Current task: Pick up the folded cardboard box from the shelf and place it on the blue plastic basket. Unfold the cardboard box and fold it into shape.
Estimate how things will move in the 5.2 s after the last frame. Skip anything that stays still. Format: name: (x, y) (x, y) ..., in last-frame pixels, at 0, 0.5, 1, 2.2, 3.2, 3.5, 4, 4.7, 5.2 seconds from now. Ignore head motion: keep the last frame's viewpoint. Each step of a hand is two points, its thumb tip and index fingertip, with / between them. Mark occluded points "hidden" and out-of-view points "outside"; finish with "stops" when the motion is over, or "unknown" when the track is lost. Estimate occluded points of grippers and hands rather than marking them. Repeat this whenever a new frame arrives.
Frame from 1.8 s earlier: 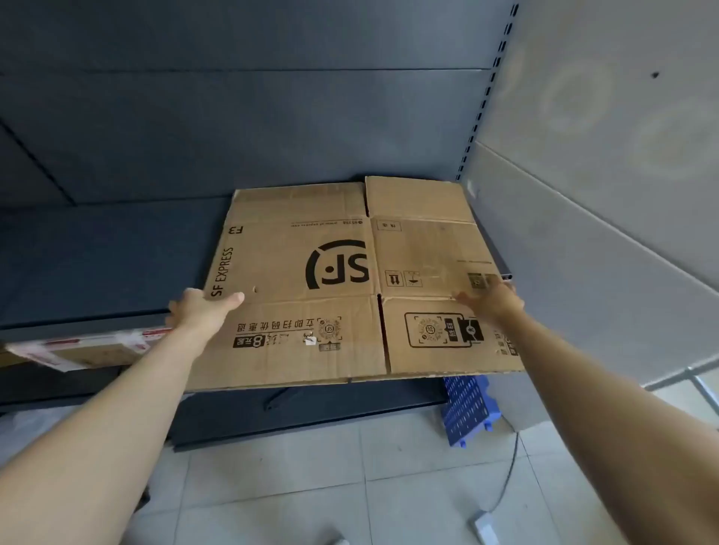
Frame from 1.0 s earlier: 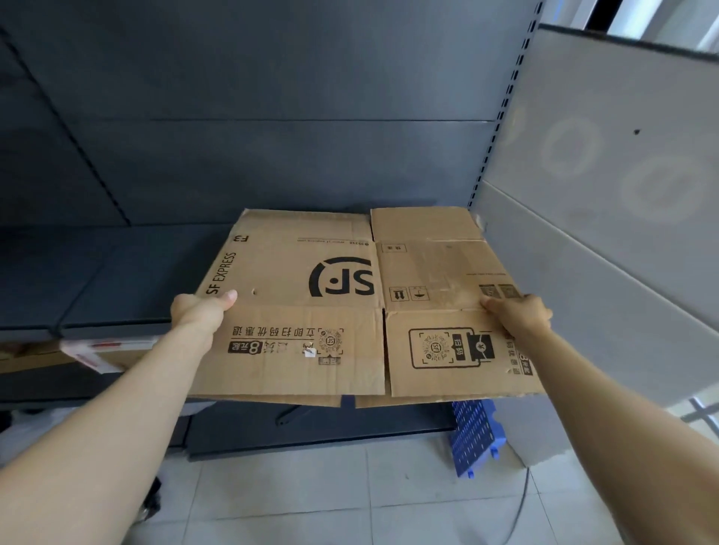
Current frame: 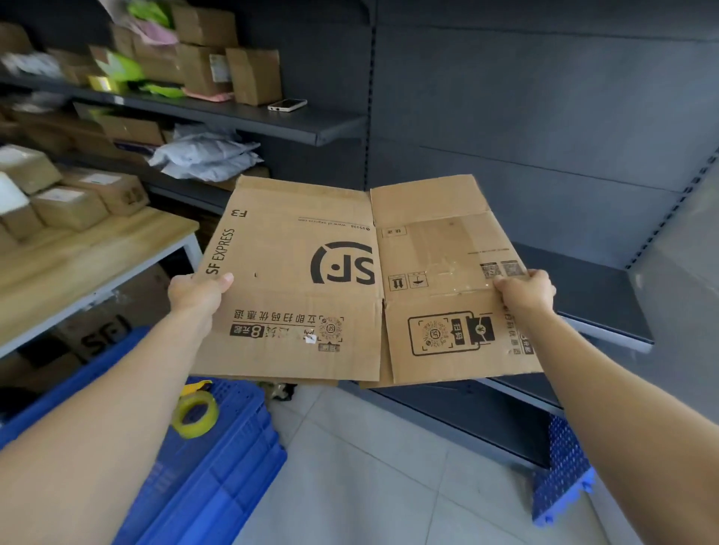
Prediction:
brown SF Express cardboard box: (365, 279) (223, 331) outside outside outside outside outside outside outside
left hand: (230, 273)/(218, 274) (13, 384)/outside outside outside outside outside outside outside outside
right hand: (494, 275)/(521, 275) (361, 289)/(388, 279) (175, 352)/(209, 326) (57, 437)/(89, 417) (108, 516)/(125, 497) (131, 519)/(157, 489) (134, 526)/(171, 494) (35, 419)/(26, 433) outside

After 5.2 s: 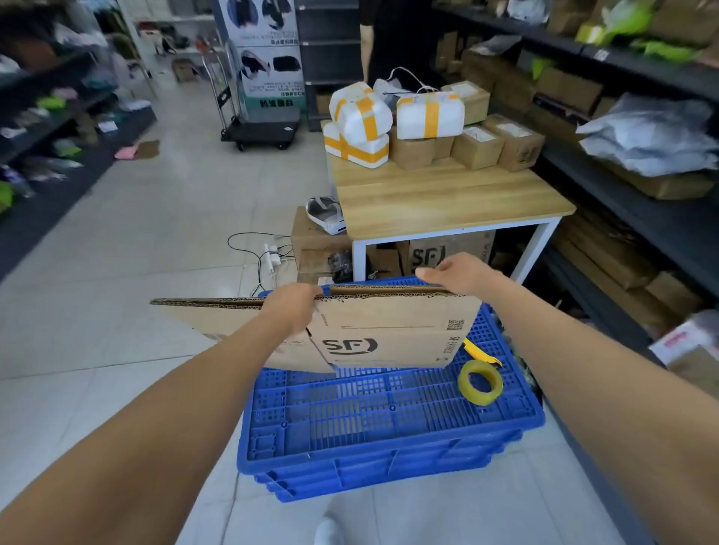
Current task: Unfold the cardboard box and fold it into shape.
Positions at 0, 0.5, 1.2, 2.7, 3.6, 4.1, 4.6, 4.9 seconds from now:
brown SF Express cardboard box: (348, 329) (339, 310) (354, 307) (360, 311) (361, 293) (370, 304) stops
left hand: (306, 299)/(322, 291) (332, 274)/(338, 261) (307, 265)/(315, 260) (285, 265)/(269, 245) (289, 287)/(301, 251) (312, 299)/(308, 247) (303, 278)/(302, 254) (310, 286)/(309, 256)
right hand: (412, 265)/(443, 297) (392, 284)/(406, 281) (369, 257)/(385, 276) (385, 262)/(396, 261) (426, 246)/(430, 248) (419, 251)/(429, 254) (447, 266)/(440, 269) (452, 261)/(444, 261)

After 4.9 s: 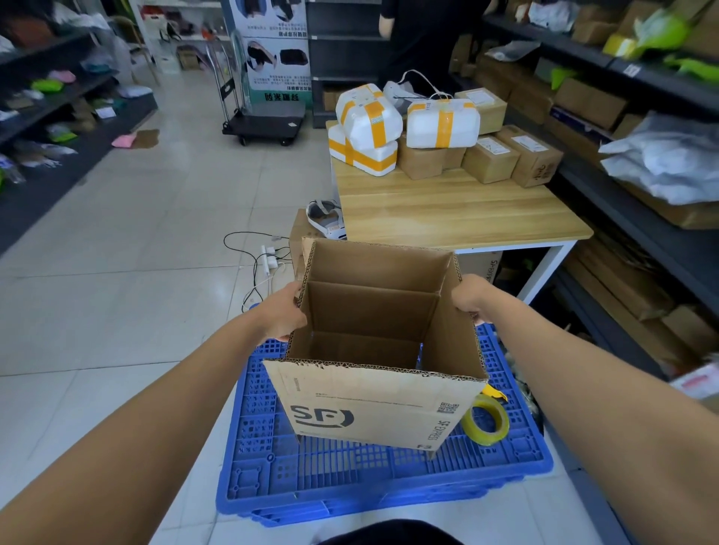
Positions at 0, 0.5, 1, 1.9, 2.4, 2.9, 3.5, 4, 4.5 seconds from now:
brown SF Express cardboard box: (376, 346) (373, 348) (372, 348) (376, 347) (369, 361) (369, 364) (373, 362) (369, 362) (362, 356)
left hand: (305, 321)/(305, 284) (333, 319)/(323, 294) (338, 337)/(334, 330) (337, 331)/(328, 334) (316, 356)/(299, 315) (316, 353)/(300, 288) (331, 345)/(340, 325) (379, 331)/(391, 323) (416, 341)/(431, 334)
right hand: (466, 300)/(457, 300) (439, 301)/(444, 291) (417, 296)/(420, 302) (448, 254)/(456, 264) (424, 254)/(447, 239) (404, 293)/(427, 291) (416, 343)/(427, 317) (466, 323)/(472, 316) (487, 376)/(484, 377)

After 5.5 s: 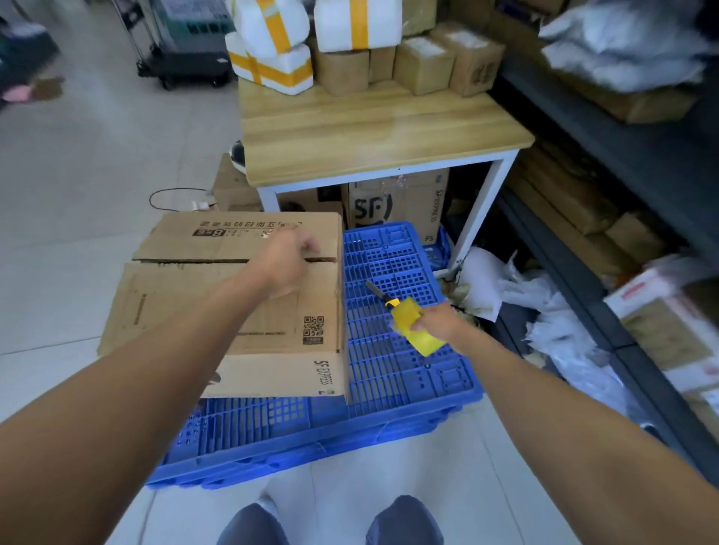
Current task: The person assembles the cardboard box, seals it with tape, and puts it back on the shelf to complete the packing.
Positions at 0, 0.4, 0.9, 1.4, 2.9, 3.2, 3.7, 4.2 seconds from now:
brown SF Express cardboard box: (230, 306) (247, 313) stops
yellow packing tape roll: (418, 327) (390, 195) (268, 163) (269, 188) (106, 184) (104, 185) (101, 140) (126, 164)
left hand: (291, 261)/(316, 249) (359, 189)/(349, 169) (222, 161)/(227, 154) (39, 135)/(36, 118) outside/(30, 232) (26, 190)/(28, 205) (61, 158)/(78, 146) (31, 95)/(91, 128)
right hand: (412, 328)/(416, 333) (386, 185)/(378, 189) (246, 142)/(244, 150) (229, 171)/(266, 176) (75, 173)/(81, 176) (68, 162)/(82, 171) (88, 97)/(90, 110) (120, 101)/(105, 120)

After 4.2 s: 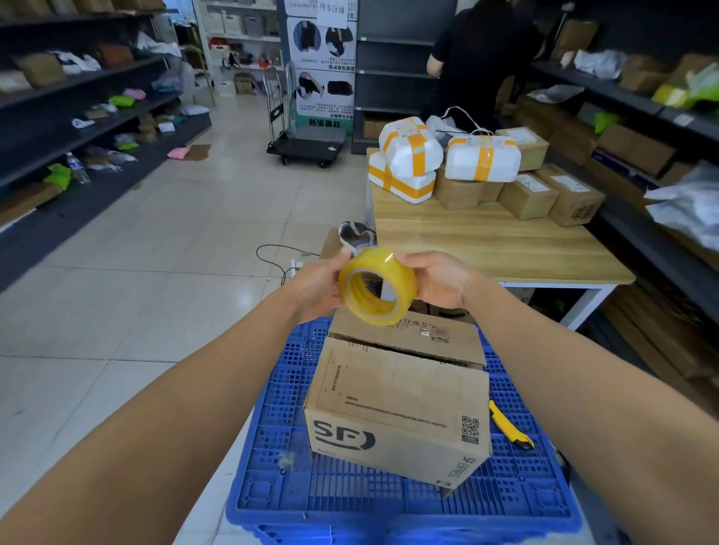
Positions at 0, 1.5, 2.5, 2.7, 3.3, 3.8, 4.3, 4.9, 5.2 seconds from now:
yellow packing tape roll: (376, 287) (389, 315) (396, 310) (395, 310) (395, 300) (398, 304) (405, 311) (404, 302) (400, 302)
left hand: (353, 248)/(371, 266) (379, 291)/(383, 283) (396, 280)/(390, 289) (392, 284)/(390, 289) (388, 268)/(390, 286) (394, 275)/(391, 290) (406, 276)/(401, 281) (399, 270)/(397, 279) (387, 269)/(390, 277)
right hand: (395, 255)/(378, 262) (413, 322)/(393, 312) (394, 289)/(384, 293) (397, 297)/(383, 296) (400, 286)/(383, 284) (406, 304)/(382, 292) (399, 298)/(385, 293) (407, 293)/(387, 287) (405, 297)/(394, 289)

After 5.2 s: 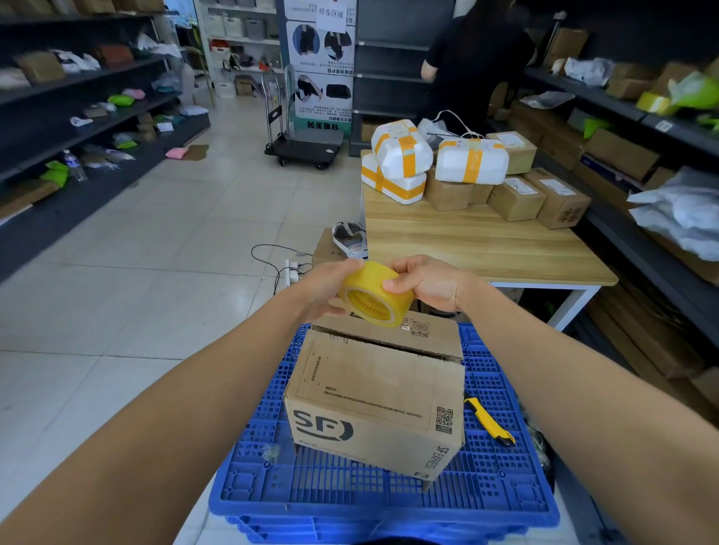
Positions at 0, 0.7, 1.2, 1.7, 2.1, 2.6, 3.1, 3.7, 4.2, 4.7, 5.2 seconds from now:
yellow packing tape roll: (376, 293) (374, 295) (389, 301) (384, 307) (391, 300) (393, 297) (392, 295) (392, 296) (391, 294) (401, 289) (401, 292)
left hand: (364, 261)/(368, 270) (362, 270)/(364, 276) (371, 283)/(373, 288) (390, 277)/(388, 286) (389, 285)/(392, 285) (392, 281)/(400, 281) (394, 270)/(394, 275) (387, 276)/(391, 280) (392, 271)/(388, 273) (391, 274)/(401, 273) (403, 270)/(398, 273)
right hand: (380, 289)/(370, 281) (380, 284)/(371, 280) (384, 281)/(389, 284) (386, 264)/(385, 279) (397, 260)/(399, 276) (396, 254)/(402, 269) (397, 254)/(410, 266) (399, 256)/(412, 267) (398, 255)/(413, 267) (414, 254)/(414, 264) (410, 254)/(423, 264)

